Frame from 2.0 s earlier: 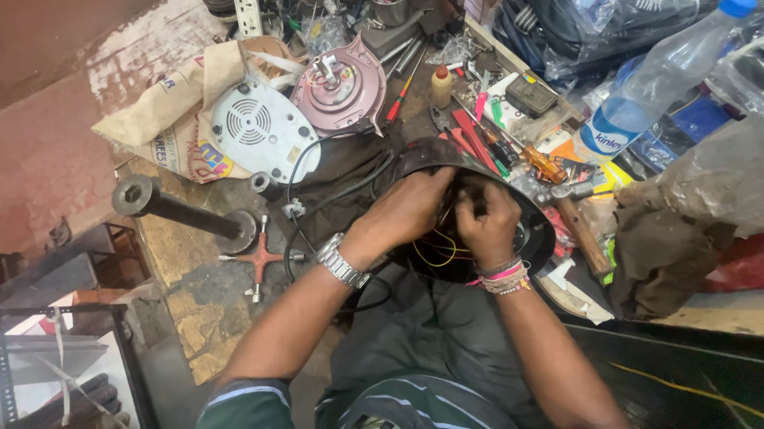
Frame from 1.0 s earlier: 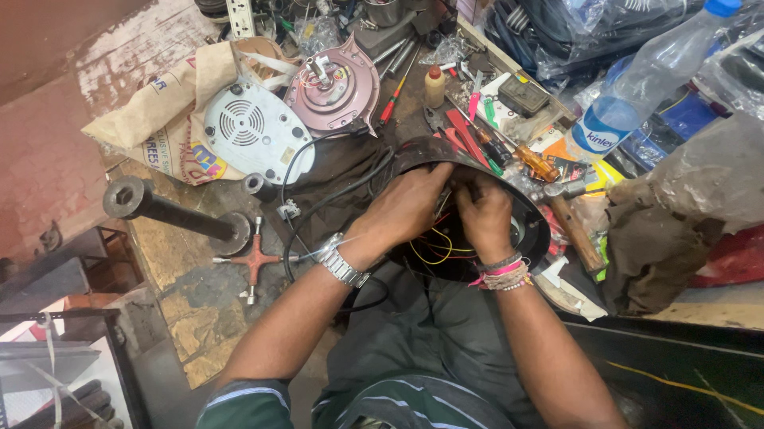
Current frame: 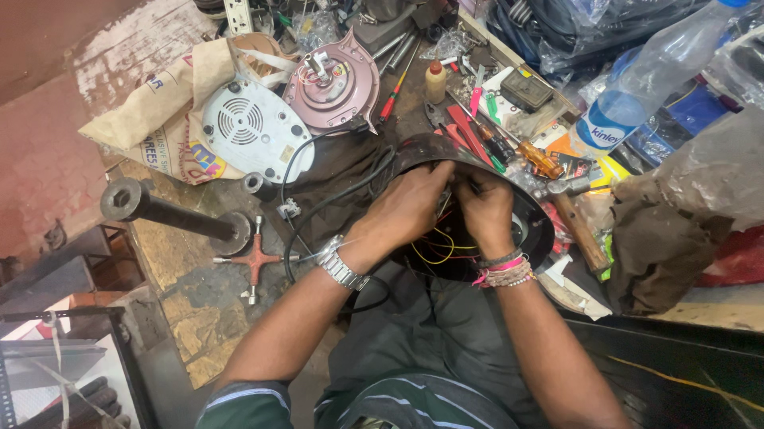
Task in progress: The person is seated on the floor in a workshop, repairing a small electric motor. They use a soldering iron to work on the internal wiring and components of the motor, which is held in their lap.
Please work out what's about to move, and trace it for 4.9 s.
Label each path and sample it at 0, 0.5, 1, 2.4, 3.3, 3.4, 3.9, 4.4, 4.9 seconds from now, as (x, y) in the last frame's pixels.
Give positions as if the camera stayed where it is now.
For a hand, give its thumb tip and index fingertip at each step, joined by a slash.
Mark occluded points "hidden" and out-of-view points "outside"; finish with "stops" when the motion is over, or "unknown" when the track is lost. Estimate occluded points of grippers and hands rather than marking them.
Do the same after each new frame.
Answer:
right hand: (459, 180)/(455, 170) (458, 176)/(457, 167) (457, 177)/(459, 168) (461, 183)/(455, 171) (459, 182)/(451, 175) (463, 185)/(453, 175) (466, 185)/(457, 173) (469, 193)/(458, 176) (466, 191)/(457, 176)

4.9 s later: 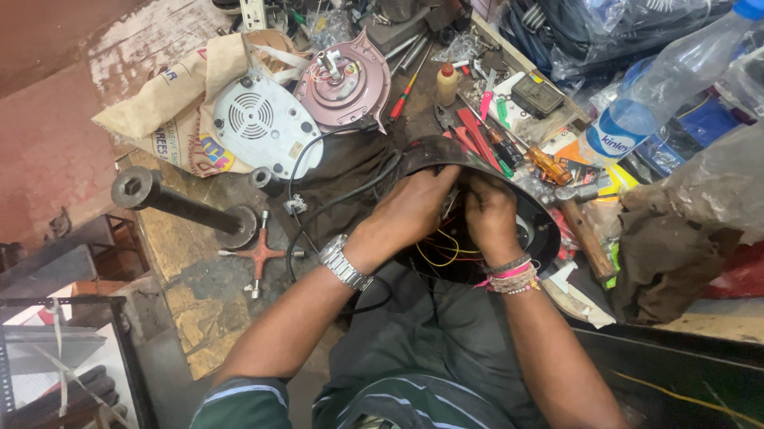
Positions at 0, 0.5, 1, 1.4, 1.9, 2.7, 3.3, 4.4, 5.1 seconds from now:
right hand: (473, 193)/(464, 178) (468, 193)/(472, 174) (476, 206)/(479, 192) (471, 195)/(472, 189) (465, 186)/(467, 175) (465, 181)/(467, 172) (469, 187)/(464, 173) (480, 198)/(464, 177) (476, 191)/(481, 189)

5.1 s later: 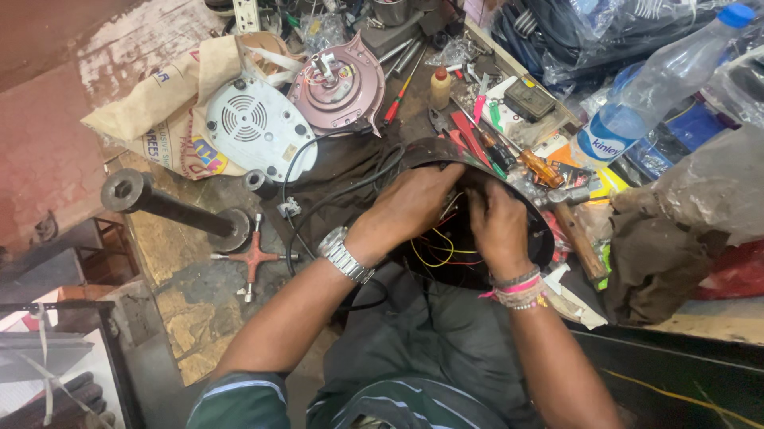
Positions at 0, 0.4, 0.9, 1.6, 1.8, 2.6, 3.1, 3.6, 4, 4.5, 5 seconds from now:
right hand: (472, 191)/(477, 189) (470, 194)/(469, 183) (466, 187)/(467, 181) (467, 188)/(468, 184) (463, 190)/(464, 180) (465, 185)/(467, 179) (458, 191)/(464, 181) (456, 187)/(465, 182) (461, 185)/(464, 174) (461, 187)/(464, 176) (465, 188)/(462, 180)

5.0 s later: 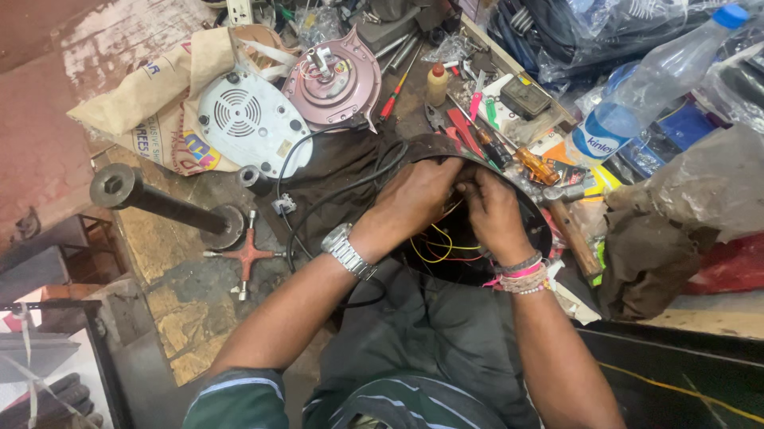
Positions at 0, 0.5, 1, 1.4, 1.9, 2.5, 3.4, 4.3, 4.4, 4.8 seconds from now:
left hand: (447, 192)/(458, 163) (444, 184)/(455, 166) (445, 189)/(452, 170) (442, 186)/(452, 171) (440, 192)/(449, 173) (439, 191)/(448, 175) (442, 195)/(450, 174) (365, 233)/(350, 209) (369, 229)/(354, 203) (367, 213)/(370, 190)
right hand: (467, 186)/(463, 178) (467, 181)/(465, 171) (464, 181)/(465, 172) (458, 190)/(462, 186) (456, 190)/(464, 185) (452, 191)/(461, 185) (451, 191)/(454, 183) (465, 194)/(461, 181) (465, 195)/(462, 188) (452, 188)/(452, 173)

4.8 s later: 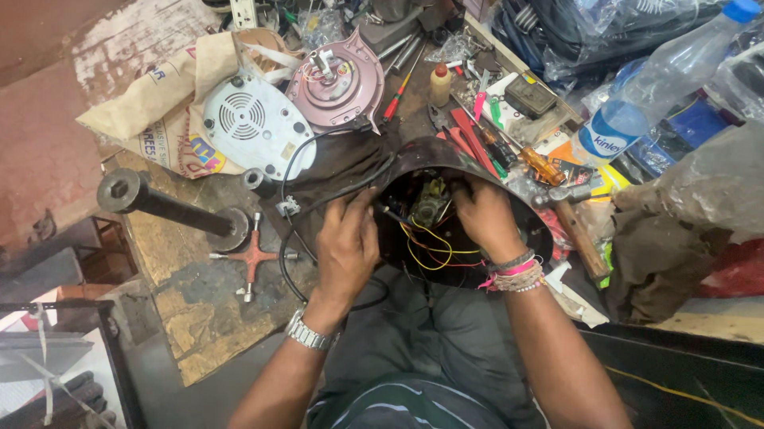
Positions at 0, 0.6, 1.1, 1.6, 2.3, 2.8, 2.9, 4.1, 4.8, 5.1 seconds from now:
left hand: (369, 211)/(371, 188) (446, 200)/(429, 182) (442, 191)/(431, 193) (434, 197)/(431, 194) (435, 194)/(431, 180) (434, 194)/(433, 180) (434, 193)/(434, 184) (432, 199)/(436, 181) (433, 184)/(449, 159) (441, 186)/(451, 175)

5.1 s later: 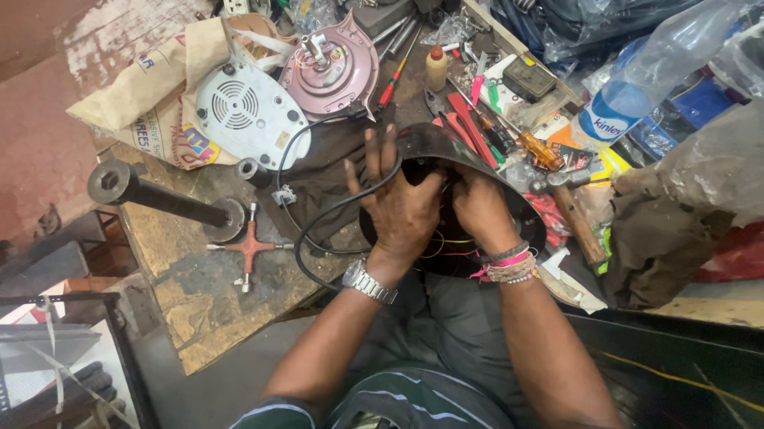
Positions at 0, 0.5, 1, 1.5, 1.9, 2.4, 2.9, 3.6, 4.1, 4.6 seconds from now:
left hand: (433, 176)/(443, 165) (421, 188)/(425, 173) (418, 187)/(424, 167) (418, 184)/(420, 168) (417, 186)/(417, 177) (420, 185)/(423, 175) (422, 187)/(425, 173) (424, 185)/(428, 174) (424, 188)/(426, 184) (426, 183)/(428, 175)
right hand: (463, 185)/(445, 152) (453, 192)/(446, 169) (449, 191)/(448, 166) (449, 192)/(448, 171) (449, 192)/(449, 171) (447, 193)/(448, 168) stops

